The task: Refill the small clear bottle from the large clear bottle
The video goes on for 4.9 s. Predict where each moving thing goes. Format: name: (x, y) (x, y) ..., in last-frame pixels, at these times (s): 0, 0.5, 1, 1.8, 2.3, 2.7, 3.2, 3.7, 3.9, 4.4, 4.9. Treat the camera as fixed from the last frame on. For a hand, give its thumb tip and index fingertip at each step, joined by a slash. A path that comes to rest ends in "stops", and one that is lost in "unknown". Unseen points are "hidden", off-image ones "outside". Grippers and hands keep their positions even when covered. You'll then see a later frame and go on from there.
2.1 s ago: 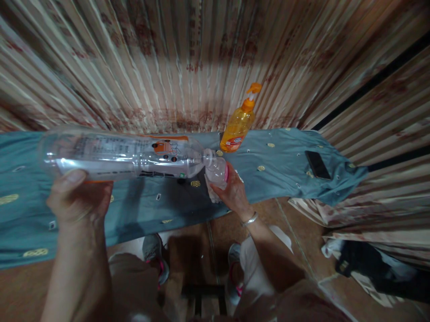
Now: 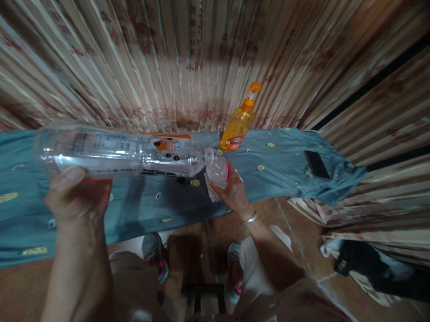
left hand: (91, 169)/(54, 132) (91, 169)/(57, 142) (90, 169)/(52, 133) (90, 168)/(58, 143) (89, 168)/(57, 140) (90, 168)/(56, 140) (91, 170)/(51, 135) (90, 171)/(51, 136) (89, 171)/(45, 134) (93, 170)/(52, 138) (93, 169)/(49, 130)

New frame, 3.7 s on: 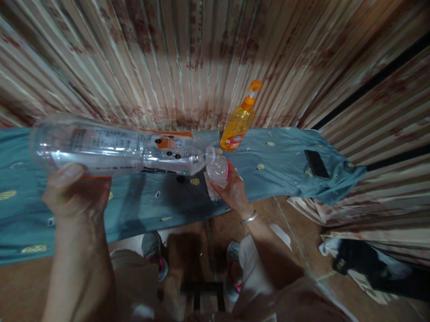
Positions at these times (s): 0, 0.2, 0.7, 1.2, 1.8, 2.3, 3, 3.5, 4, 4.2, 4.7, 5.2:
left hand: (89, 168)/(50, 133) (89, 168)/(43, 130) (93, 167)/(50, 134) (92, 166)/(48, 126) (89, 168)/(46, 137) (88, 170)/(40, 127) (88, 169)/(45, 130) (88, 168)/(42, 129) (88, 166)/(52, 130) (88, 167)/(43, 135) (90, 166)/(41, 121) (89, 166)/(46, 129)

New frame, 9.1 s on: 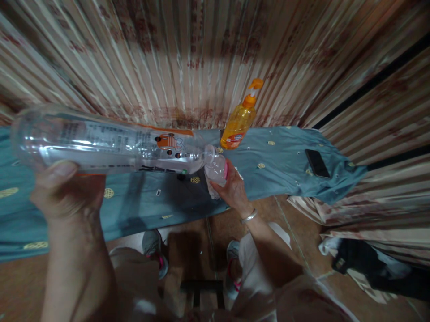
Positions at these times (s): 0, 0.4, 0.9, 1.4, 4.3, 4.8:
left hand: (86, 164)/(33, 132) (86, 168)/(28, 120) (84, 164)/(24, 119) (85, 164)/(35, 125) unknown

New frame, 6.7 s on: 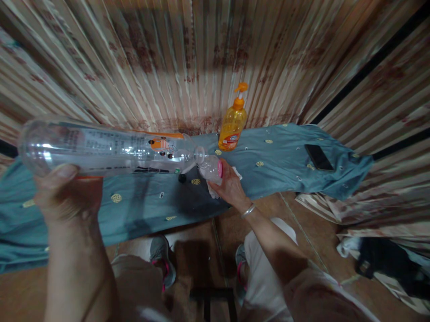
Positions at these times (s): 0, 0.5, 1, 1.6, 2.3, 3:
left hand: (89, 163)/(31, 111) (88, 166)/(21, 109) (90, 165)/(24, 111) (85, 164)/(34, 125) (90, 165)/(38, 133) (89, 168)/(40, 128)

